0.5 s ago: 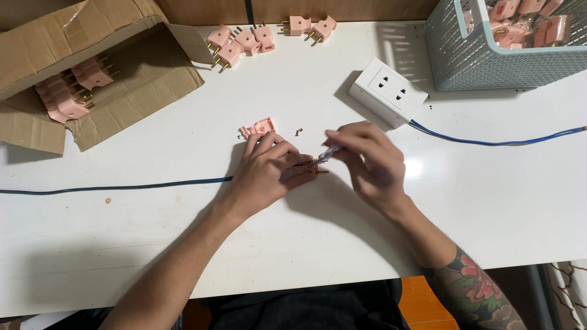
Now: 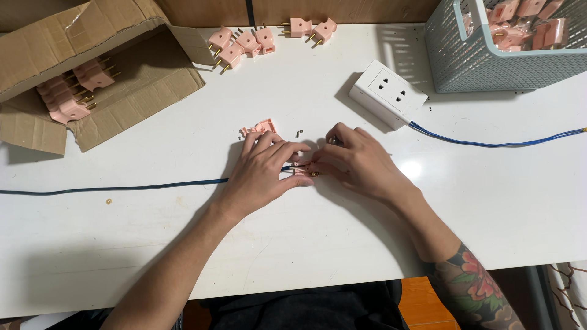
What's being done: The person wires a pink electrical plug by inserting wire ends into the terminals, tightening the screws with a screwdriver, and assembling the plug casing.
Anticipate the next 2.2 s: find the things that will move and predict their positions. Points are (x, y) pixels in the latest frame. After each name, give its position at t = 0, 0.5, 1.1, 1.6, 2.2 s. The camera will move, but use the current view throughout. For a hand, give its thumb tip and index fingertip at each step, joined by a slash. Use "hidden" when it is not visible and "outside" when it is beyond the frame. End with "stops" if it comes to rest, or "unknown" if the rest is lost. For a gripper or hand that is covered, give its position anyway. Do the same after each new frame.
left hand: (309, 181)/(306, 150) (310, 180)/(306, 145) (299, 162)/(307, 148) (297, 163)/(308, 149) (309, 173)/(308, 154)
right hand: (318, 166)/(319, 156) (315, 164)/(316, 152) (312, 179)/(310, 159) (317, 168)/(314, 163) (323, 165)/(325, 159)

